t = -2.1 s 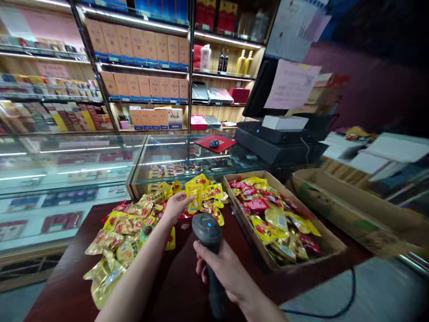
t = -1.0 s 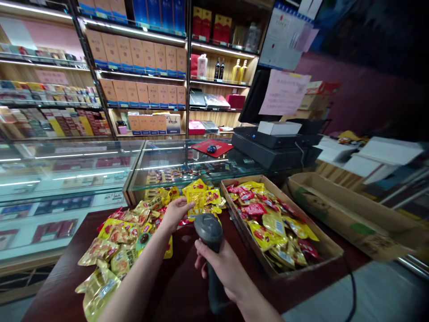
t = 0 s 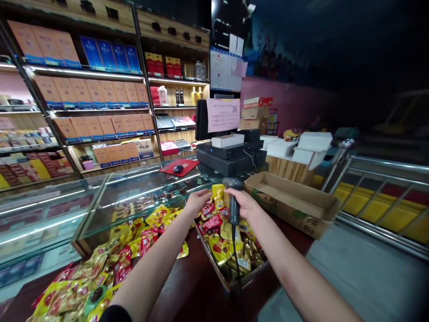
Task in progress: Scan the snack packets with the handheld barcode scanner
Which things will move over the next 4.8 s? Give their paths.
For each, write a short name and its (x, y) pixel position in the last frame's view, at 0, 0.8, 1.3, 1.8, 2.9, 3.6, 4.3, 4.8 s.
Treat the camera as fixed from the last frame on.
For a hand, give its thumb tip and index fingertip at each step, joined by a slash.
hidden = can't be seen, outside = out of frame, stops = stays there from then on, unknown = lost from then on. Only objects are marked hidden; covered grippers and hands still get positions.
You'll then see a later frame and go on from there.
handheld barcode scanner: (234, 197) (166, 244) (157, 243) (157, 243) (158, 252) (148, 286) (150, 288) (157, 270)
red snack packet: (148, 239) (148, 239) (145, 244) (148, 244) (149, 235) (149, 229) stops
left hand: (214, 193)/(211, 191) (140, 232)/(142, 227) (144, 236)/(144, 230) (151, 241)/(149, 236) (143, 236)/(146, 234) stops
right hand: (223, 191)/(225, 192) (155, 239)/(157, 237) (149, 239)/(150, 239) (147, 242)/(149, 238) (145, 251)/(150, 245) (130, 286)/(139, 293) (132, 287)/(143, 292) (141, 270)/(146, 266)

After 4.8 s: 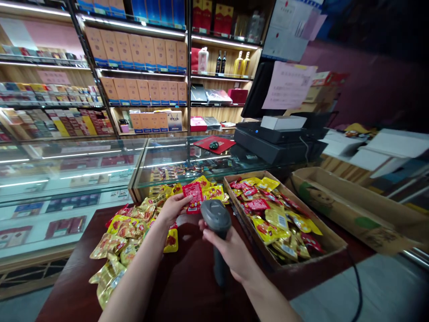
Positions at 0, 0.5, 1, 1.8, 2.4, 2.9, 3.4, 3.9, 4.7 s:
handheld barcode scanner: (218, 233) (249, 202) (301, 183) (212, 204) (211, 199) (223, 219) (222, 225) (223, 227) (223, 238)
red snack packet: (192, 197) (215, 192) (262, 183) stops
yellow snack packet: hidden hidden hidden (184, 204) (193, 194) (201, 221) (200, 223) (192, 218) (196, 195)
left hand: (193, 197)/(193, 198) (222, 189)/(220, 190) (262, 171)/(256, 172) (181, 195)/(180, 192) (196, 198)/(194, 194) (200, 230)/(196, 213) (200, 231)/(199, 209) (200, 212)/(195, 210) (200, 192)/(192, 191)
right hand: (204, 229)/(205, 226) (239, 194)/(239, 192) (290, 173)/(290, 174) (204, 198)/(205, 197) (205, 195)/(205, 192) (215, 213)/(214, 209) (213, 222)/(212, 218) (213, 222)/(211, 217) (210, 233)/(211, 236)

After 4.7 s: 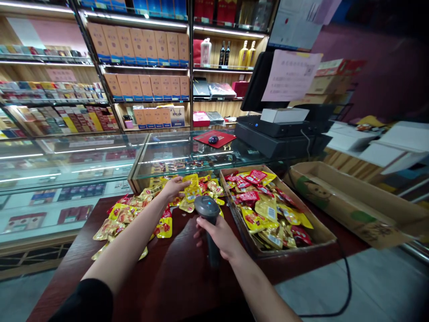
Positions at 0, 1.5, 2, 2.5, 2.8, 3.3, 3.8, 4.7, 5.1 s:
handheld barcode scanner: (209, 224) (214, 215) (245, 186) (269, 183) (220, 193) (201, 195) (206, 202) (199, 205) (200, 207)
yellow snack packet: (191, 186) (190, 194) (217, 180) (239, 181) (252, 181) stops
gold snack packet: (193, 196) (193, 196) (193, 196) (193, 196) (193, 196) (187, 198) (190, 196) (183, 199) (184, 191)
left hand: (193, 183)/(187, 182) (193, 189)/(186, 189) (217, 177)/(217, 174) (230, 172)/(226, 173) (195, 180)/(193, 179) (183, 200)/(182, 195) (184, 201)/(177, 197) (184, 201)/(182, 200) (186, 187)/(182, 186)
right hand: (196, 218)/(199, 221) (201, 212)/(202, 209) (235, 178)/(234, 178) (260, 174)/(256, 172) (213, 184)/(210, 182) (194, 189)/(196, 189) (204, 190)/(206, 193) (193, 201)/(191, 198) (192, 204)/(191, 200)

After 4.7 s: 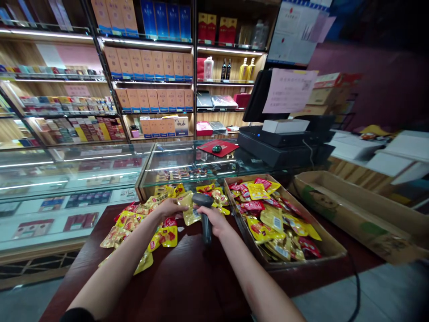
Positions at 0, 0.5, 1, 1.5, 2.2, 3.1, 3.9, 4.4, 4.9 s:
handheld barcode scanner: (204, 214) (207, 216) (208, 227) (209, 229) (221, 217) (336, 223) (211, 206) (205, 205) (206, 202)
gold snack packet: (189, 207) (190, 199) (191, 188) (192, 190) (197, 197) (286, 217) (300, 231) stops
left hand: (190, 209)/(187, 208) (192, 195)/(188, 195) (194, 184)/(189, 184) (194, 185)/(190, 185) (199, 192)/(195, 190) (278, 200)/(275, 199) (180, 202)/(182, 194) (190, 206)/(188, 199) (197, 211)/(191, 210)
right hand: (199, 210)/(197, 206) (199, 212)/(197, 208) (195, 220)/(198, 223) (196, 222)/(200, 225) (210, 212)/(210, 208) (323, 211)/(315, 203) (203, 201)/(203, 199) (198, 200)/(199, 200) (198, 203)/(197, 200)

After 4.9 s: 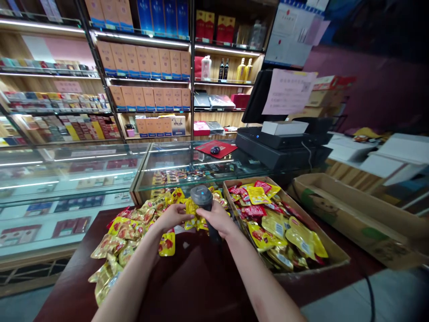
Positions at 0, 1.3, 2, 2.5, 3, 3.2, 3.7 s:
handheld barcode scanner: (206, 208) (212, 257) (214, 253) (215, 232) (291, 227) (336, 240) (288, 233)
yellow snack packet: (190, 211) (192, 202) (191, 203) (198, 218) (270, 209) (309, 227) hidden
left hand: (195, 217)/(189, 217) (196, 203)/(192, 198) (196, 203)/(192, 199) (202, 221)/(197, 220) (264, 212)/(259, 209) (300, 223)/(290, 217) (240, 203)/(237, 199)
right hand: (197, 210)/(196, 207) (196, 248)/(200, 249) (198, 248)/(202, 246) (206, 228)/(205, 222) (278, 219)/(273, 211) (323, 229)/(313, 219) (277, 227)/(271, 219)

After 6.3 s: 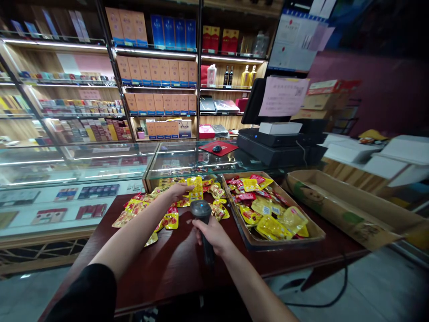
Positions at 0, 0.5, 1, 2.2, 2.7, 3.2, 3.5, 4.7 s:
handheld barcode scanner: (204, 225) (204, 226) (206, 220) (249, 185) (201, 198) (199, 202) (206, 198) (210, 198)
yellow snack packet: (194, 188) (194, 188) hidden (228, 181) (232, 183) stops
yellow snack packet: hidden hidden hidden (187, 199) (187, 199) (189, 203) (194, 201) (195, 196)
right hand: (193, 221)/(196, 225) (193, 220)/(198, 224) (197, 217)/(199, 217) (242, 179)/(241, 178) (195, 194)/(195, 193) (194, 197)/(194, 197) (200, 194)/(201, 192) (205, 196)/(202, 193)

